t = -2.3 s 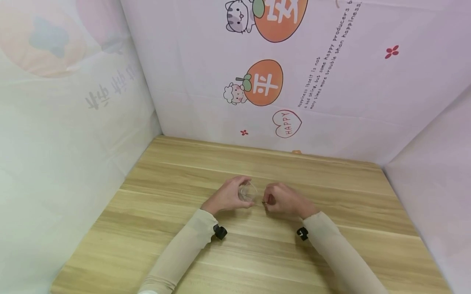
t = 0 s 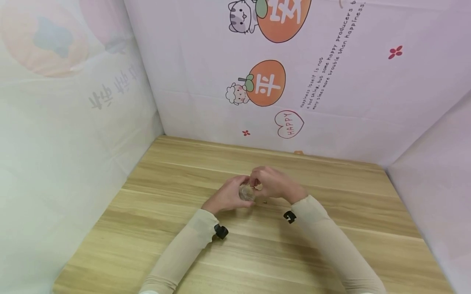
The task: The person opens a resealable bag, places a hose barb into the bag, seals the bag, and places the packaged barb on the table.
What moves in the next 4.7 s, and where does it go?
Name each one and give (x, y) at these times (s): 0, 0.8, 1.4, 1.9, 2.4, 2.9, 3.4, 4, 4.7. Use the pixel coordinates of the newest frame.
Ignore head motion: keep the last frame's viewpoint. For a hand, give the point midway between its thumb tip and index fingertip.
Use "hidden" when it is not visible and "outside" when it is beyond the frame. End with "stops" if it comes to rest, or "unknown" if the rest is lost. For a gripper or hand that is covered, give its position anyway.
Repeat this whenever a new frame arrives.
small metal hose barb: (265, 203) (265, 203) (265, 203) (265, 203) (265, 203) (265, 201) (265, 201) (267, 198) (266, 190)
right hand: (258, 189) (264, 187) (270, 193) (269, 199) (270, 204) (269, 204) (269, 204) (274, 199) (272, 192)

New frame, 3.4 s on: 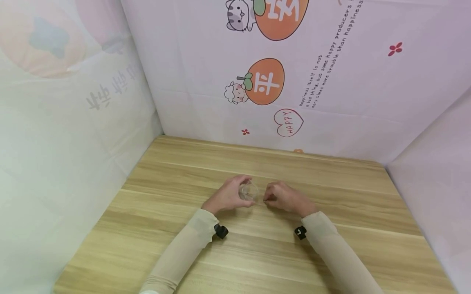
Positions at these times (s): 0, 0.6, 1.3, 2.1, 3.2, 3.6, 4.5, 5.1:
small metal hose barb: (265, 200) (267, 197) (266, 189) (255, 185) hidden hidden hidden hidden
right hand: (269, 203) (274, 199) (272, 192) (262, 187) (259, 184) (264, 186) (266, 190) (261, 197)

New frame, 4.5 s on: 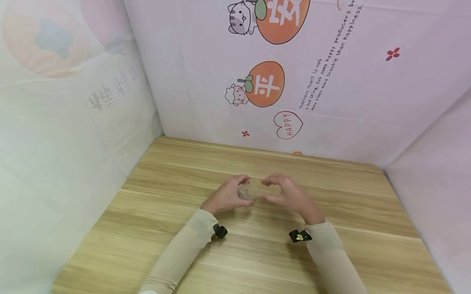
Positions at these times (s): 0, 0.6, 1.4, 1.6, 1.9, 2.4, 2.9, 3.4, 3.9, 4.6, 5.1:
left hand: (257, 190) (256, 189) (255, 181) (256, 180) (256, 179) (253, 176) (252, 174) stops
right hand: (266, 191) (260, 198) (254, 193) (256, 191) (262, 186) (268, 184) (275, 179) (272, 178) (255, 176) stops

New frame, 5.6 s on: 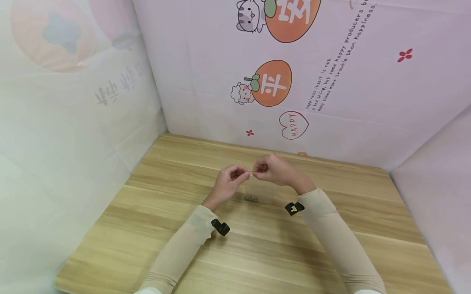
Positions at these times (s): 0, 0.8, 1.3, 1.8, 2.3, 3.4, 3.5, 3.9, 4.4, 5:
right hand: (258, 176) (263, 178) (265, 179) (268, 179) (269, 179) (273, 179) (274, 180) (275, 179) (276, 180) (279, 180)

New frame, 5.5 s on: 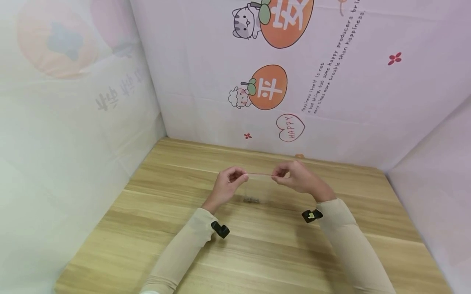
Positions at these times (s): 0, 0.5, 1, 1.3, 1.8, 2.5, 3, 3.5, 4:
clear resealable plastic bag: (258, 189) (258, 189) (259, 189) (258, 189) (258, 189) (259, 188) (264, 193) stops
right hand: (278, 180) (281, 179) (268, 180) (256, 178) (260, 178) (281, 179) (287, 183) (287, 185) (283, 178)

